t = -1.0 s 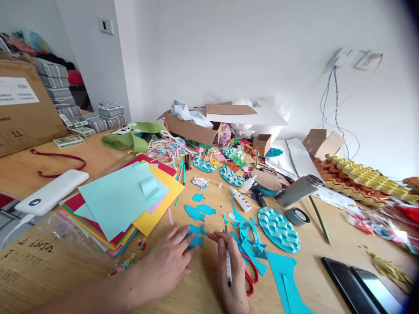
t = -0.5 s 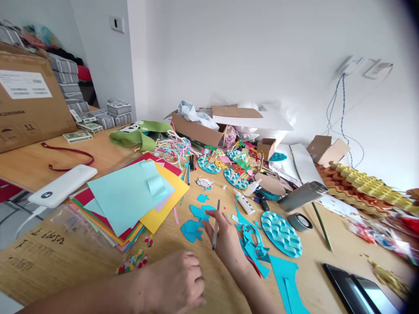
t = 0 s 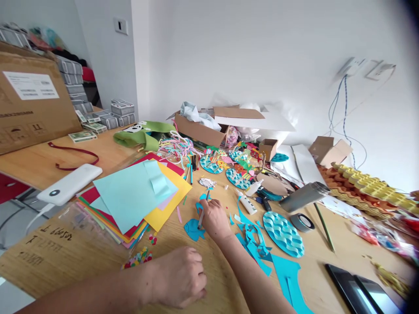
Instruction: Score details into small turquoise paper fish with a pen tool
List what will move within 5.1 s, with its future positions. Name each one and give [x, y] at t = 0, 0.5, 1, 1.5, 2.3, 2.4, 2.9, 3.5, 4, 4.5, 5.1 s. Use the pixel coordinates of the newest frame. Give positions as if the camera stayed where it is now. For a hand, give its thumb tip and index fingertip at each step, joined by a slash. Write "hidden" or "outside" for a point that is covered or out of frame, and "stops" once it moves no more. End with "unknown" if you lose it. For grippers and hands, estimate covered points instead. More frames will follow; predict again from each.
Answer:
slim pen with black tip: [204, 209] [207, 206] [202, 207] [220, 235] [225, 274] [219, 265] [247, 251] [233, 256] [234, 254] [229, 253] [228, 253]
narrow turquoise paper fish: [200, 209] [201, 209] [200, 208] [211, 244] [210, 270] [206, 262] [208, 260] stops
left hand: [204, 295]/[196, 287] [205, 282]/[198, 278] [205, 281]/[198, 276] [198, 255]/[194, 261] [192, 237]/[201, 240] [196, 249]/[199, 255] [192, 279]/[199, 274] [200, 285]/[199, 276] [195, 297]/[199, 266] [198, 295]/[200, 266] [200, 295]/[201, 267]
right hand: [201, 209]/[199, 208] [203, 212]/[200, 201] [205, 210]/[199, 201] [214, 239]/[210, 234] [220, 275]/[212, 265] [216, 268]/[209, 259] [247, 239]/[227, 236] [216, 245]/[217, 250] [217, 245]/[218, 250] [212, 245]/[218, 254] [213, 243]/[217, 254]

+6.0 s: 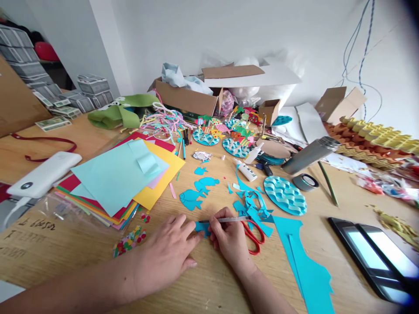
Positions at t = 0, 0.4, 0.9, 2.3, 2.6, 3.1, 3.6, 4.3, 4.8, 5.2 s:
left hand: [196, 262]/[200, 236] [194, 264]/[202, 238] [187, 268]/[199, 237] stops

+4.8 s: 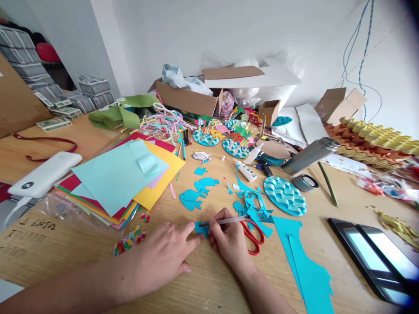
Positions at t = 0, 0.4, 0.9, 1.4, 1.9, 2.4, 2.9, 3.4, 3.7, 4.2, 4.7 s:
slim pen with black tip: [225, 222] [224, 222] [224, 222] [224, 223] [224, 223] [223, 223] [223, 224] [224, 224] [236, 225] [246, 227] [242, 225]
left hand: [186, 268]/[200, 237] [186, 268]/[200, 238] [186, 268]/[201, 237] [185, 267]/[201, 238] [185, 268]/[201, 237] [185, 268]/[200, 237] [185, 268]/[200, 238] [185, 269]/[200, 238] [186, 268]/[200, 238] [197, 260]/[202, 239] [190, 264]/[202, 235]
right hand: [207, 219]/[214, 225] [207, 220]/[214, 226] [207, 221]/[213, 226] [206, 221]/[213, 227] [206, 221]/[213, 227] [205, 221]/[212, 228] [205, 222]/[212, 229] [207, 220]/[214, 228] [217, 216]/[222, 227] [227, 214]/[230, 226] [224, 213]/[228, 225]

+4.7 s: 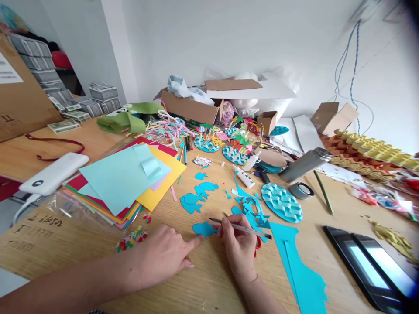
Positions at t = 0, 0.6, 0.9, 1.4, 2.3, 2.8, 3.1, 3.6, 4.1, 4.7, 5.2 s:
slim pen with black tip: [240, 228] [233, 224] [231, 224] [229, 225] [227, 222] [227, 223] [224, 221] stops
right hand: [223, 216]/[226, 228] [217, 215]/[220, 226] [215, 216]/[218, 226] [213, 218]/[216, 223] [212, 217]/[213, 221] [213, 216]/[216, 224] [209, 216]/[214, 224] stops

